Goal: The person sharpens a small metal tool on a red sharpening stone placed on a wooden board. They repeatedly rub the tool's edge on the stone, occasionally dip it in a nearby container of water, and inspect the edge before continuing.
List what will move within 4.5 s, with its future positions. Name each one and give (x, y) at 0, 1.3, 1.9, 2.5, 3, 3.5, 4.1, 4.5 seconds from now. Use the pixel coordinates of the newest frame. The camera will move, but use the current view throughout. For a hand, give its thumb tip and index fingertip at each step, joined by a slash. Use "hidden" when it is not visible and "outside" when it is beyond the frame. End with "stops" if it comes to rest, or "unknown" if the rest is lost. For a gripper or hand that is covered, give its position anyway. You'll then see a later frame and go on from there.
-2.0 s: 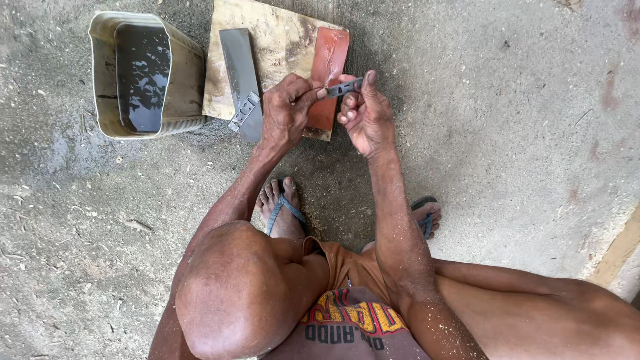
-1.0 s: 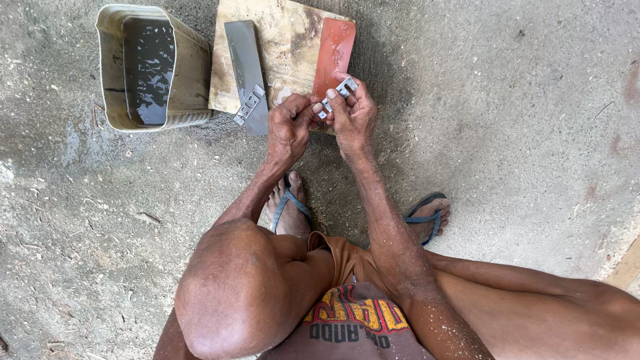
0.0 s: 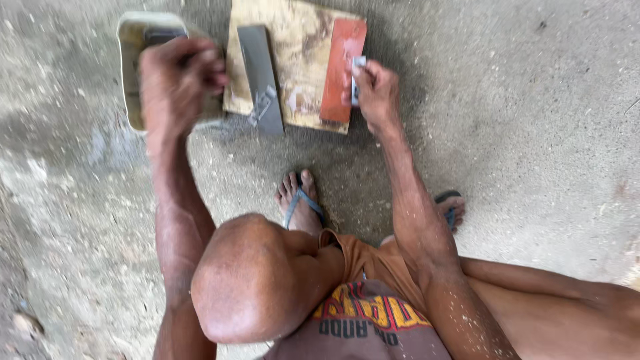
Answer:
small slotted metal blade: (358, 80) (342, 83) (352, 83) (356, 66) (355, 71) (360, 18) (352, 63) (358, 21)
left hand: (196, 54)/(204, 52) (330, 82)/(327, 78) (286, 55)/(287, 56) (169, 58)/(177, 50) (327, 65)/(332, 56) (337, 92)/(331, 87) (340, 89)/(332, 81) (340, 87)/(332, 83)
right hand: (354, 66)/(346, 67) (352, 76)/(345, 91) (357, 80)/(352, 70) (356, 78)/(367, 44) (359, 74)/(368, 42) (363, 55)/(363, 37) (360, 51)/(361, 17) (366, 41)/(366, 5)

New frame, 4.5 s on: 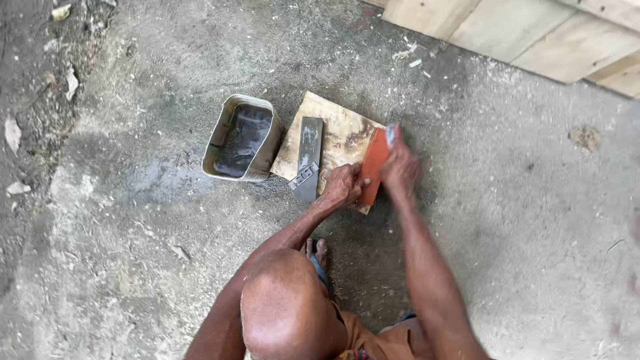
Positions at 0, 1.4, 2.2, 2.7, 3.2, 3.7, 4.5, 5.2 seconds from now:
small slotted metal blade: (391, 138) (394, 112) (380, 151) (382, 147) (384, 138) (374, 161) (389, 130) (391, 127)
left hand: (367, 181)/(360, 176) (369, 170)/(362, 156) (362, 181)/(358, 172) (361, 181)/(354, 177) (359, 180)/(357, 171) (362, 181)/(356, 176) (362, 185)/(355, 181) (363, 185)/(356, 182)
right hand: (394, 153)/(399, 129) (378, 152)/(391, 126) (387, 158)/(395, 137) (387, 167)/(393, 140) (385, 157)/(393, 135) (382, 169)/(387, 145) (389, 151)/(396, 133) (389, 159)/(398, 138)

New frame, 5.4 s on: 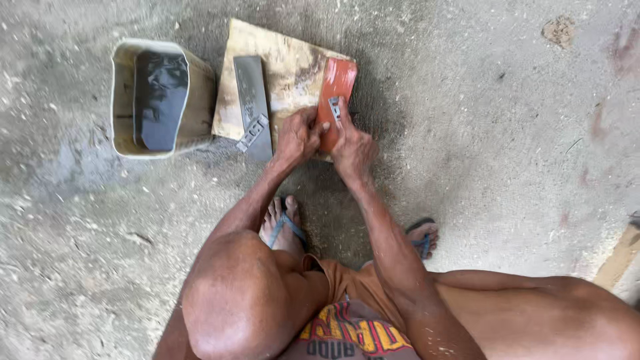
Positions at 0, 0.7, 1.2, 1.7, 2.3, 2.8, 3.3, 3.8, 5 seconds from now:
small slotted metal blade: (336, 112) (335, 109) (345, 57) (339, 87) (350, 55) (335, 103) (342, 77) (342, 115) (321, 122)
left hand: (325, 126)/(321, 119) (325, 125)/(322, 116) (328, 128)/(324, 120) (326, 124)/(321, 114) (326, 126)/(324, 117) (325, 126)/(323, 114) (327, 127)/(323, 122) (321, 107)/(322, 82) (294, 125)/(292, 113)
right hand: (349, 97)/(351, 72) (349, 99)/(351, 74) (351, 96)/(352, 78) (351, 101)/(353, 69) (353, 87)/(350, 65) (350, 95)/(352, 73) (353, 93)/(354, 63) (358, 98)/(339, 91) (333, 126)/(329, 113)

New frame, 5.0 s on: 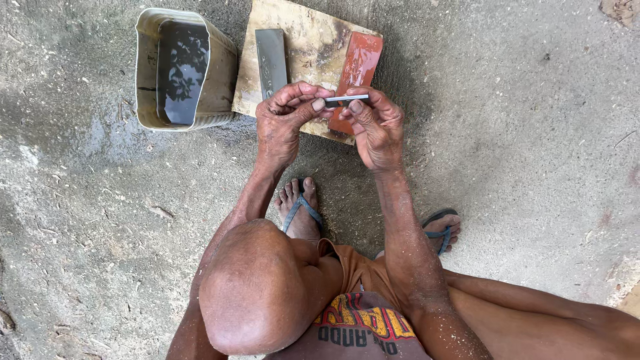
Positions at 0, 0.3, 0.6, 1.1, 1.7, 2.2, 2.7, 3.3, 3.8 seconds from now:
small slotted metal blade: (346, 100) (360, 101) (378, 97) (377, 85) (363, 84) (376, 36) (363, 91) (371, 60) (371, 62)
left hand: (317, 103)/(316, 90) (270, 84)/(272, 73) (181, 62)/(178, 55) (321, 58)/(333, 58) (345, 94)/(343, 66) (344, 99)/(340, 76) (349, 102)/(346, 77) stops
right hand: (358, 105)/(355, 91) (375, 95)/(373, 91) (383, 89)/(379, 90) (373, 87)/(381, 67) (374, 75)/(374, 55) (379, 54)/(376, 53) (380, 70)/(371, 59) (378, 69)/(370, 55) (377, 70)/(369, 60)

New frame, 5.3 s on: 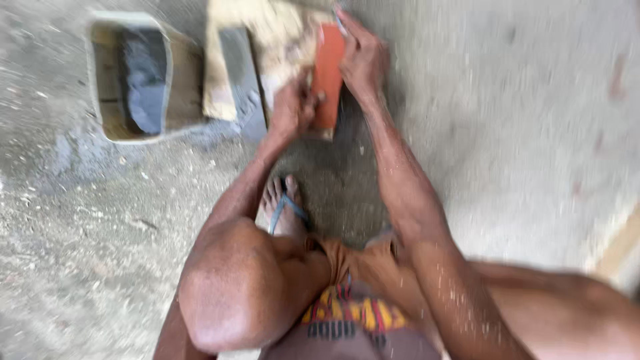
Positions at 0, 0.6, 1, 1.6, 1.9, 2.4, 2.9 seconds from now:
small slotted metal blade: (341, 24) (339, 84) (335, 94) (328, 95) (339, 93) (315, 86) (321, 66)
left hand: (318, 94)/(312, 66) (323, 88)/(321, 87) (318, 104)/(317, 93) (307, 103)/(307, 92) (158, 64)/(156, 56) (151, 54)/(161, 53) (242, 104)/(228, 80)
right hand: (352, 40)/(345, 24) (366, 66)/(340, 77) (344, 77)/(328, 86) (339, 86)/(325, 84) (344, 82)/(333, 87) (317, 72)/(309, 74) (299, 63)/(301, 52)

